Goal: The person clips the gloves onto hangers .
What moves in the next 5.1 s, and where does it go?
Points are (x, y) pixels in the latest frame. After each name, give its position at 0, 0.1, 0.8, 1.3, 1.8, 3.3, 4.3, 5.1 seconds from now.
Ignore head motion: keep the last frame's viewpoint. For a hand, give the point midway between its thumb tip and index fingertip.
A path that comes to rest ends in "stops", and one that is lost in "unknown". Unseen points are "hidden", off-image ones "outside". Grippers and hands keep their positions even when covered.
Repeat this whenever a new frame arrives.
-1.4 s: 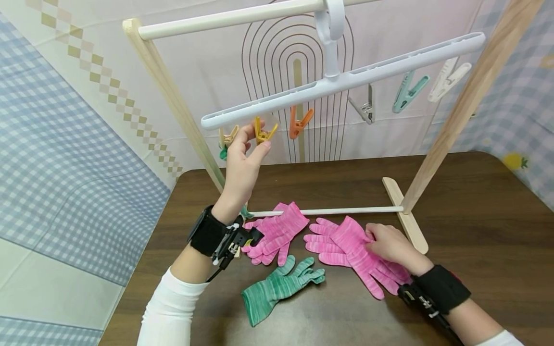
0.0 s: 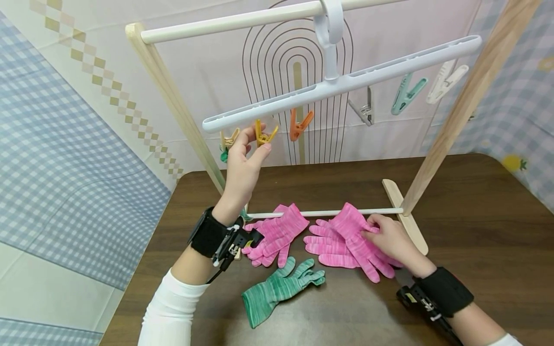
pink knit glove: (361, 237) (360, 235) (358, 223) (354, 215) (353, 214) (342, 214) (333, 212) (326, 210)
left hand: (269, 135) (269, 135) (269, 135) (271, 135) (273, 135) (278, 130) (279, 129) (282, 135)
right hand: (368, 231) (367, 230) (366, 219) (363, 213) (362, 213) (354, 212) (344, 209) (337, 208)

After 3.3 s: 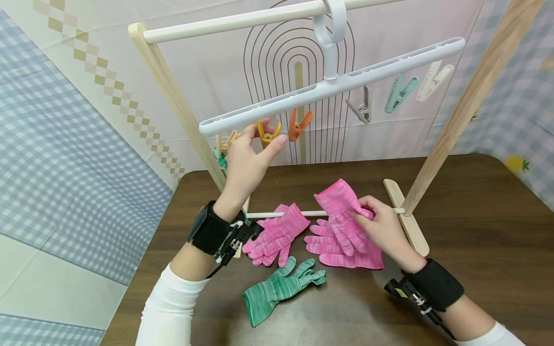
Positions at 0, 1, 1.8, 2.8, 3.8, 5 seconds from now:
pink knit glove: (344, 212) (335, 211) (328, 208) (322, 208) (305, 202) (294, 192)
right hand: (355, 211) (345, 208) (338, 207) (331, 205) (314, 197) (302, 187)

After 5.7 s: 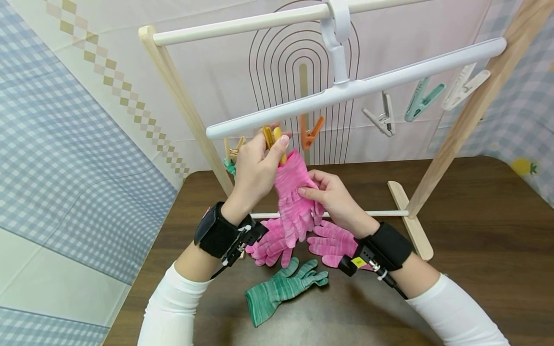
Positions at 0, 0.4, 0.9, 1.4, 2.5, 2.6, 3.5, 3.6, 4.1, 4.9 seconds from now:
pink knit glove: (295, 193) (292, 194) (289, 194) (289, 196) (292, 192) (294, 193) (294, 183) (294, 182) (285, 178) (277, 171)
yellow clothespin: (274, 138) (273, 140) (272, 143) (273, 145) (280, 148) (282, 150) (275, 144) stops
left hand: (286, 131) (286, 134) (287, 133) (288, 133) (286, 146) (286, 149) (283, 171) (283, 173) (284, 182) (279, 193)
right hand: (301, 187) (298, 185) (295, 184) (297, 188) (312, 194) (313, 194) (315, 198) (315, 199) (322, 204) (351, 216)

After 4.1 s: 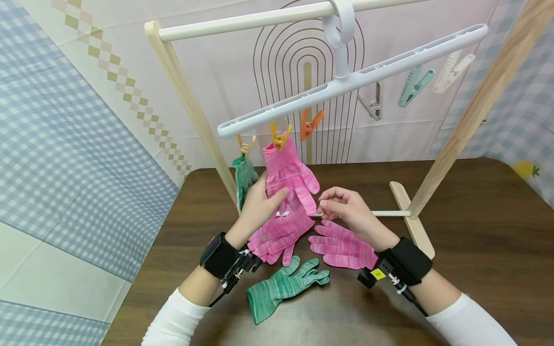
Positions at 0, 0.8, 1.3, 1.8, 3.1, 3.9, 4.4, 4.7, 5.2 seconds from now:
pink knit glove: (287, 175) (278, 165) stops
left hand: (286, 179) (281, 191) (277, 199) (279, 210) (298, 223) (305, 202) (305, 192) (306, 187) (309, 180)
right hand: (324, 202) (353, 215) (360, 221) (361, 230) (363, 239) stops

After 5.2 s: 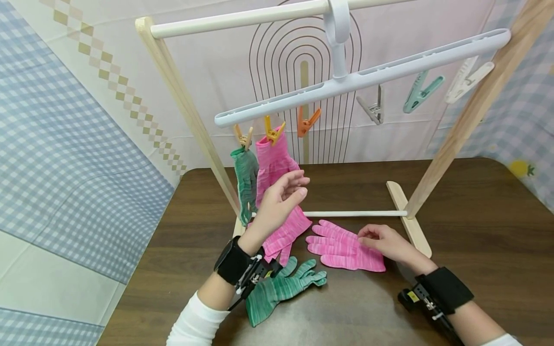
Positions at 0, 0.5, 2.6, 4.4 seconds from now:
left hand: (307, 181) (307, 169) (301, 140) (306, 124)

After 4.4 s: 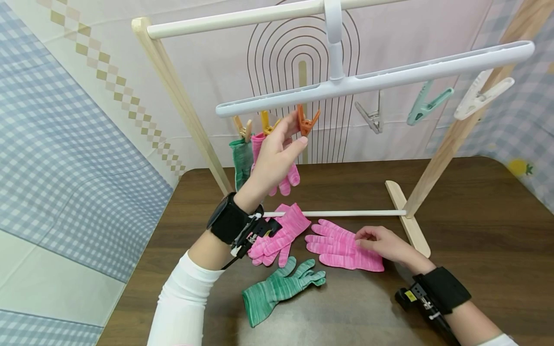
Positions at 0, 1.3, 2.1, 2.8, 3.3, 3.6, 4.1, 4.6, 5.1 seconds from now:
pink knit glove: (345, 248) (345, 248) (345, 248) (347, 244) (347, 245) (343, 240) (346, 231) (348, 216) (341, 205)

